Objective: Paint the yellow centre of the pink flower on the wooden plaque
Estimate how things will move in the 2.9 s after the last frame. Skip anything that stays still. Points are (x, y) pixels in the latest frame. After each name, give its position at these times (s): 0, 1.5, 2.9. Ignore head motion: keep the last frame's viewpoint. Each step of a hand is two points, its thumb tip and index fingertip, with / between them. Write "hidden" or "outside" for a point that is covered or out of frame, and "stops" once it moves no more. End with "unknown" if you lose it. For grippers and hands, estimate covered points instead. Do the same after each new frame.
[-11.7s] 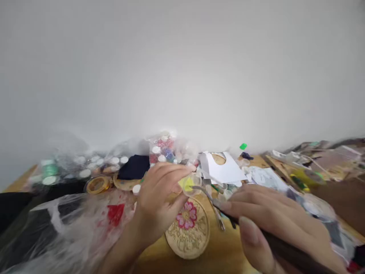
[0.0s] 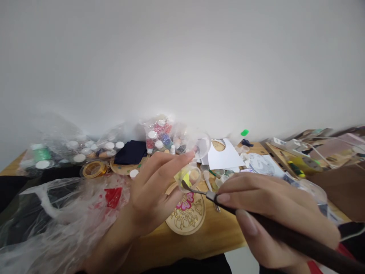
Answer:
dark-handled palette knife: (257, 218) (269, 218) (262, 224)

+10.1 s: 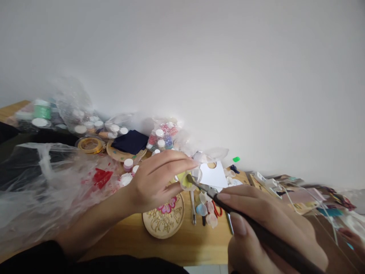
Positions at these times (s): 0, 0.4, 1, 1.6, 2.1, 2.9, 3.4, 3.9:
dark-handled palette knife: (246, 220) (250, 221) (247, 221) (253, 220) (254, 221) (250, 217) (248, 218) hidden
left hand: (190, 179)/(201, 167) (189, 177)/(199, 166) (194, 180)/(202, 165) (196, 183)/(205, 165) (190, 178)/(203, 167) (182, 172)/(200, 168) stops
right hand: (234, 210)/(221, 201) (235, 211)/(221, 203) (229, 216)/(217, 205) (241, 211)/(229, 204) (234, 208)/(226, 204) (238, 205)/(224, 203) (237, 205)/(225, 200) unknown

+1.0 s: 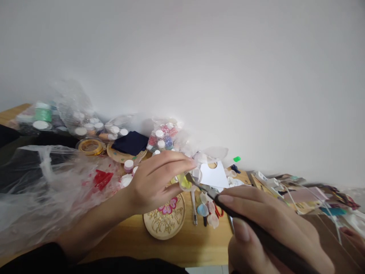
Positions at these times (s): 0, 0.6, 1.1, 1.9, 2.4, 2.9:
left hand: (193, 181)/(201, 166) (196, 184)/(204, 166) (190, 179)/(202, 168) (182, 174)/(199, 169) stops
right hand: (228, 218)/(216, 207) (240, 213)/(228, 205) (233, 210)/(225, 205) (237, 206)/(224, 205) (237, 206)/(225, 201) unknown

